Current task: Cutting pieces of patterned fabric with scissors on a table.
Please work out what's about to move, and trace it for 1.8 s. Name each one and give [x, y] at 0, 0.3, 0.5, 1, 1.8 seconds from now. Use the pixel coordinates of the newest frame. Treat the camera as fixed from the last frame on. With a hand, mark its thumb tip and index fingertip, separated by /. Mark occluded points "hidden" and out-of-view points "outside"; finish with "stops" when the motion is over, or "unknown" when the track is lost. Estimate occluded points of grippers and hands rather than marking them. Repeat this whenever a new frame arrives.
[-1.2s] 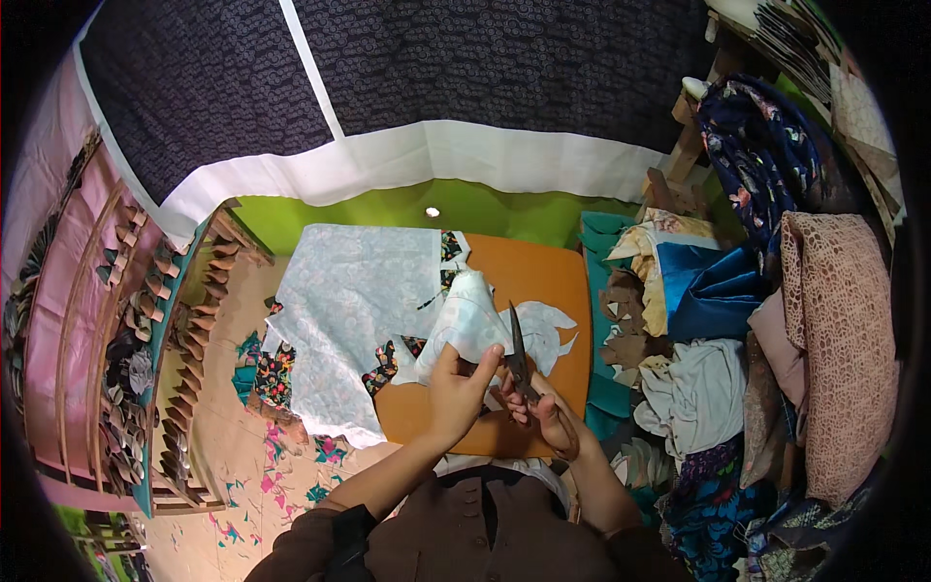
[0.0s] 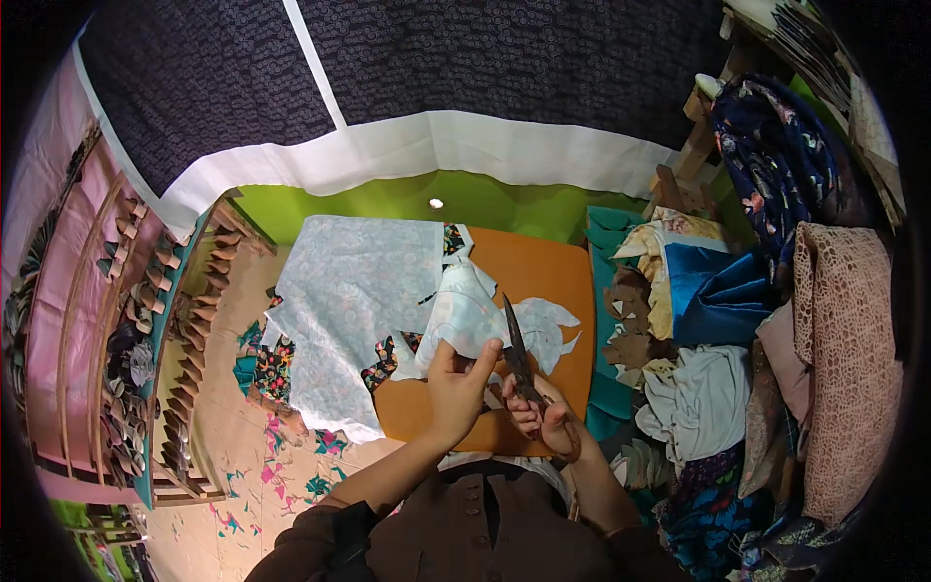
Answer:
right hand: [559, 388]/[505, 393] [564, 397]/[507, 398] [558, 397]/[514, 399] [535, 377]/[516, 399] [550, 391]/[520, 398]

